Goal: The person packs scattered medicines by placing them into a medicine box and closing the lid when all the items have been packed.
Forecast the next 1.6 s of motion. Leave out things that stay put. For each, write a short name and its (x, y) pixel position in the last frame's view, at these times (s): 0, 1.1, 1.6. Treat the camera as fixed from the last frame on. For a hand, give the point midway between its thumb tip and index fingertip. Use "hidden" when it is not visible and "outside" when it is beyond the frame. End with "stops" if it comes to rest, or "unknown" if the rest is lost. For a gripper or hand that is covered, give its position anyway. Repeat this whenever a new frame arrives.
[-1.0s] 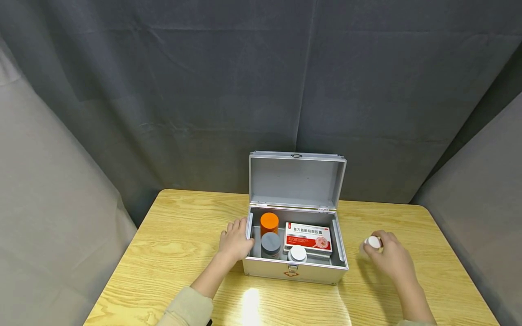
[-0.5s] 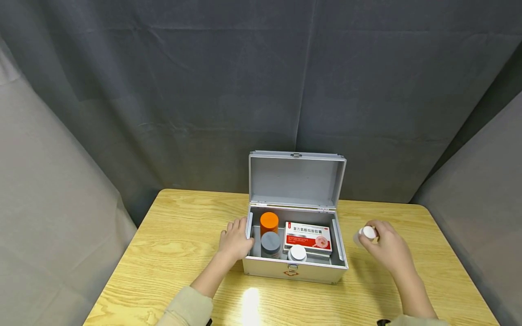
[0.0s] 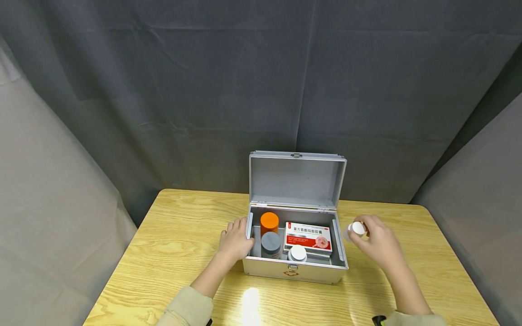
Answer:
small white medicine bottle: (356, 230) (329, 238) (322, 244)
right hand: (358, 227) (331, 236) (323, 242)

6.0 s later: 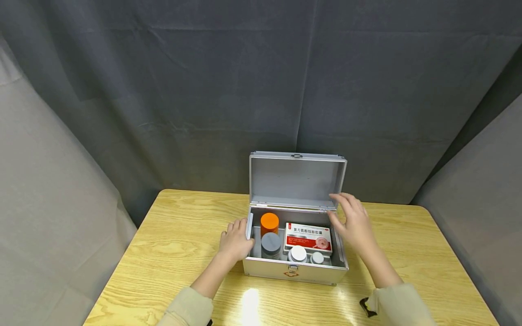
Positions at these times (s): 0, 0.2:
right hand: (335, 204) (345, 191)

